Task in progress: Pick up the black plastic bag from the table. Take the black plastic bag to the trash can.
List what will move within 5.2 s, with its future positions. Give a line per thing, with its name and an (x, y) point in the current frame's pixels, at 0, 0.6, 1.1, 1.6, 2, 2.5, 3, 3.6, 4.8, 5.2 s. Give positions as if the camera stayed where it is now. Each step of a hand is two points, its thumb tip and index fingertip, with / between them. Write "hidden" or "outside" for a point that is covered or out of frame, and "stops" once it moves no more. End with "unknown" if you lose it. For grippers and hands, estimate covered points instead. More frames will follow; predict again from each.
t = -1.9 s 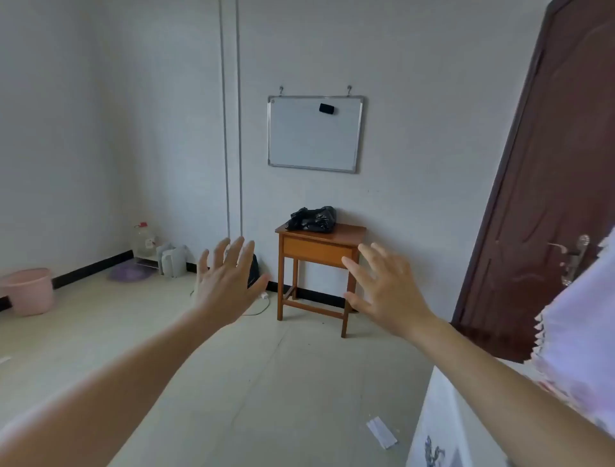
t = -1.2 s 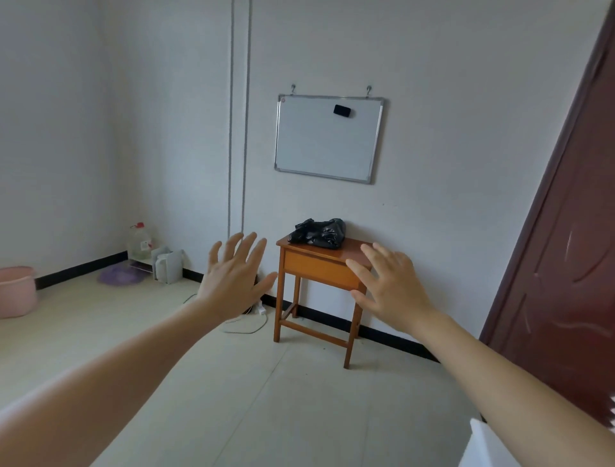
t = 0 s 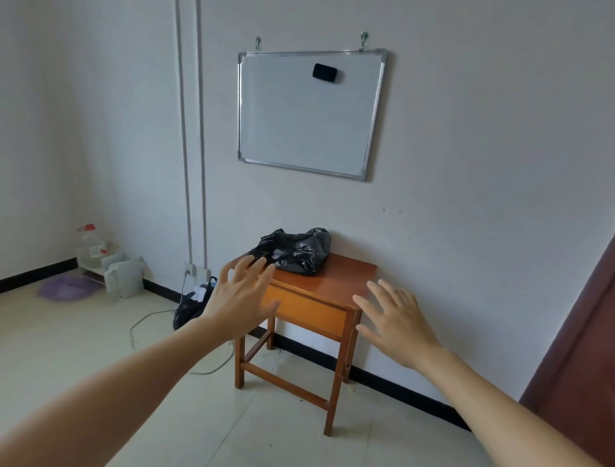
black plastic bag: (291, 251) (291, 251) (291, 251) (291, 251) (291, 249) (281, 245) (258, 246) (190, 270) (29, 253) outside
left hand: (282, 299)/(272, 265) (263, 239)/(254, 227) (279, 216)/(269, 210) (285, 236)/(281, 226) (279, 238)/(282, 230) (251, 228)/(253, 227) (247, 223)/(234, 210) (155, 252)/(149, 259) outside outside
right hand: (361, 326)/(365, 313) (325, 255)/(329, 252) (319, 226)/(321, 228) (302, 236)/(300, 229) (296, 240)/(293, 231) (292, 233)/(291, 234) (259, 236)/(259, 232) (178, 239)/(177, 240) (27, 225)/(26, 227) outside

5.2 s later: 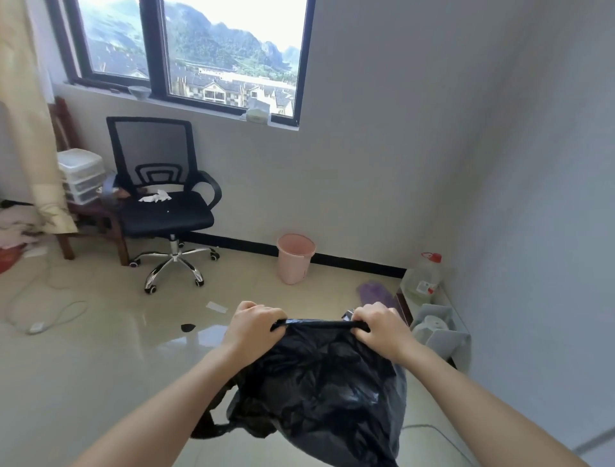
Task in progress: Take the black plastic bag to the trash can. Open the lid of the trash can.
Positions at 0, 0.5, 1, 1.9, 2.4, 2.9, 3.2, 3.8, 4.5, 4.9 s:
black plastic bag: (312, 387) (327, 278) (316, 232) (326, 191) (304, 193) (295, 234) (293, 263) stops
left hand: (285, 315)/(285, 314) (303, 244)/(300, 248) (297, 212)/(292, 216) (302, 192)/(297, 197) (278, 212)/(278, 206) (275, 245)/(274, 246) (277, 270)/(275, 272) (292, 260)/(290, 251) (280, 259)/(278, 249) (282, 263)/(279, 251)
right hand: (352, 322)/(352, 320) (349, 253)/(348, 254) (335, 223)/(334, 224) (333, 197)/(331, 199) (318, 206)/(317, 209) (308, 247)/(307, 249) (306, 276)/(305, 276) (307, 262)/(305, 254) (290, 262)/(289, 260) (292, 261)/(291, 259)

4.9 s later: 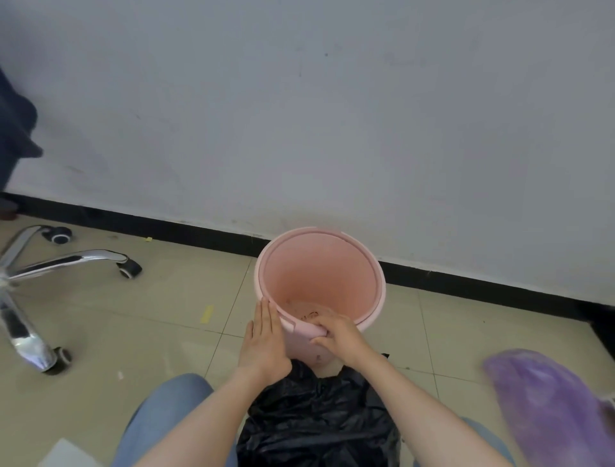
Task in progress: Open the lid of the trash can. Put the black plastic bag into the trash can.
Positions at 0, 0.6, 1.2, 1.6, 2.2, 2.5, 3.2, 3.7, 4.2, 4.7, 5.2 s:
black plastic bag: (317, 424) (317, 424) (317, 424) (317, 424) (317, 424) (317, 424) (343, 414) (482, 339) (417, 261) (344, 291) (352, 261)
pink ring lid of the trash can: (320, 279) (323, 260) (330, 195) (327, 176) (331, 172) stops
left hand: (277, 352)/(268, 301) (271, 348)/(275, 298) (264, 345)/(280, 298) (267, 348)/(279, 299) (273, 348)/(279, 298) (282, 352)/(277, 303) (327, 432)/(332, 426) (440, 356)/(447, 330) (370, 299)/(368, 278) (351, 324)/(339, 279) (355, 288)/(340, 242)
right hand: (310, 340)/(308, 326) (323, 291)/(316, 274) (342, 173)/(345, 162) (339, 179)/(346, 136) (354, 242)/(356, 211) (371, 314)/(369, 291) (390, 420)/(385, 412) (527, 323)/(512, 302) (394, 222)/(382, 199) (407, 277)/(445, 266) (429, 225)/(457, 206)

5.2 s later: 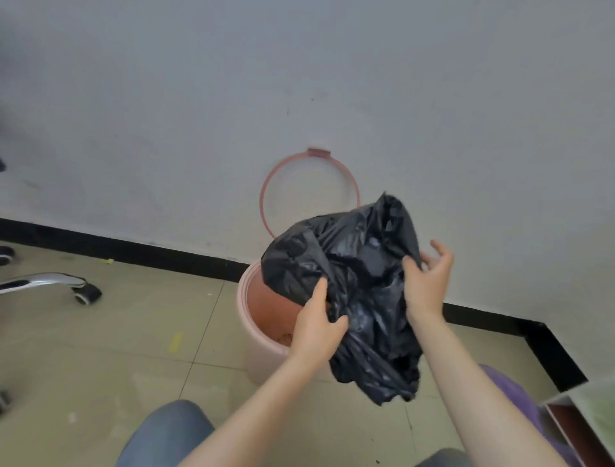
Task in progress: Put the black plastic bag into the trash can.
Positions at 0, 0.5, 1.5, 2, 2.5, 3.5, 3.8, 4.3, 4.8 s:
black plastic bag: (357, 289) (317, 361) (327, 331) (332, 313) (326, 298) (321, 277) (324, 266) (312, 267) (326, 271)
left hand: (344, 311)/(330, 268) (297, 330)/(283, 321) (305, 321)/(292, 334) (318, 345)/(301, 306) (258, 282)/(261, 280) (268, 313)/(273, 300) (264, 294)/(265, 297) (222, 281)/(234, 258) (289, 314)/(293, 308)
right hand: (406, 254)/(427, 239) (320, 331)/(317, 300) (331, 349)/(319, 311) (306, 306)/(300, 292) (347, 297)/(334, 299) (361, 268)/(356, 268) (360, 258)/(354, 246) (366, 301)/(351, 292) (364, 293)/(366, 284)

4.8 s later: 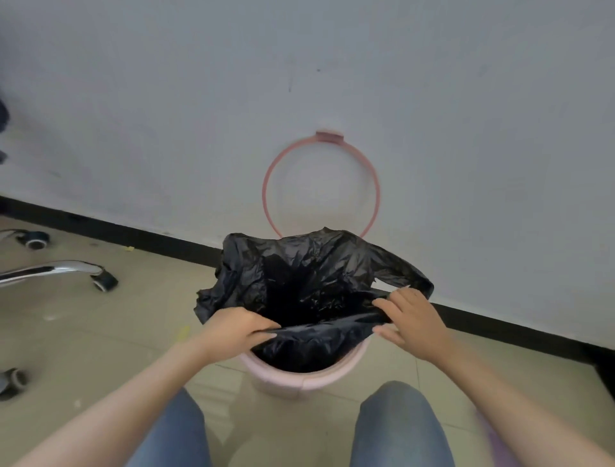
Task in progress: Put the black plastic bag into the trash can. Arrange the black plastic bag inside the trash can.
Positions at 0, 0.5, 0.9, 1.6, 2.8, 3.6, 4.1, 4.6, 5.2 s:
black plastic bag: (307, 294) (298, 296) (298, 303) (312, 330) (305, 324) (297, 321) (302, 324) (305, 337) (307, 336)
left hand: (275, 334)/(283, 324) (263, 330)/(237, 344) (273, 357)/(265, 376) (264, 367)/(271, 355) (319, 375)/(309, 385) (271, 328)/(253, 291) (243, 321)/(218, 308) (237, 320)/(212, 316) (255, 319)/(232, 292)
right hand: (368, 315)/(376, 301) (419, 294)/(404, 274) (388, 319)/(376, 296) (407, 392)/(380, 356) (346, 324)/(355, 301) (350, 334)/(346, 295) (292, 399)/(297, 366) (307, 406)/(311, 422) (328, 351)/(344, 315)

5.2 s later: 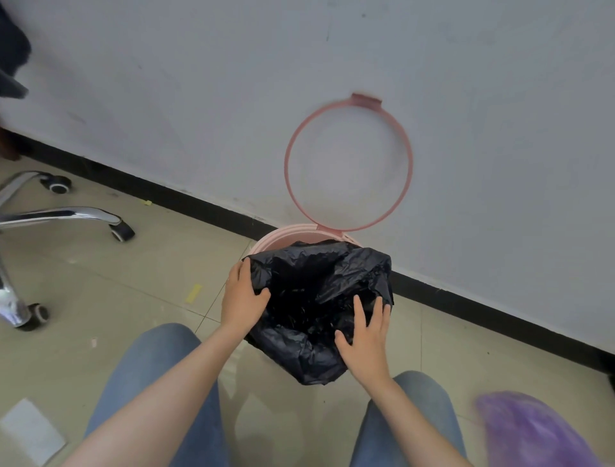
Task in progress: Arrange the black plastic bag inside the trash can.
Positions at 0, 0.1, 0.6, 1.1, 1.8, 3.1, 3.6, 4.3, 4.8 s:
black plastic bag: (317, 308) (317, 315) (313, 343) (304, 346) (296, 330) (318, 327) (313, 334) stops
left hand: (266, 285)/(246, 256) (266, 294)/(246, 264) (257, 295)/(240, 274) (245, 285)/(247, 280) (240, 265)/(244, 263) (304, 264)/(292, 246) (282, 266)/(272, 242) (267, 304)/(263, 259) (266, 301)/(262, 257)
right hand: (337, 326)/(357, 292) (344, 335)/(361, 294) (359, 288)/(374, 263) (311, 262)/(310, 249) (255, 253)/(252, 253) (359, 262)/(354, 270) (349, 286)/(350, 268) (333, 318)/(326, 287) (330, 333)/(342, 320)

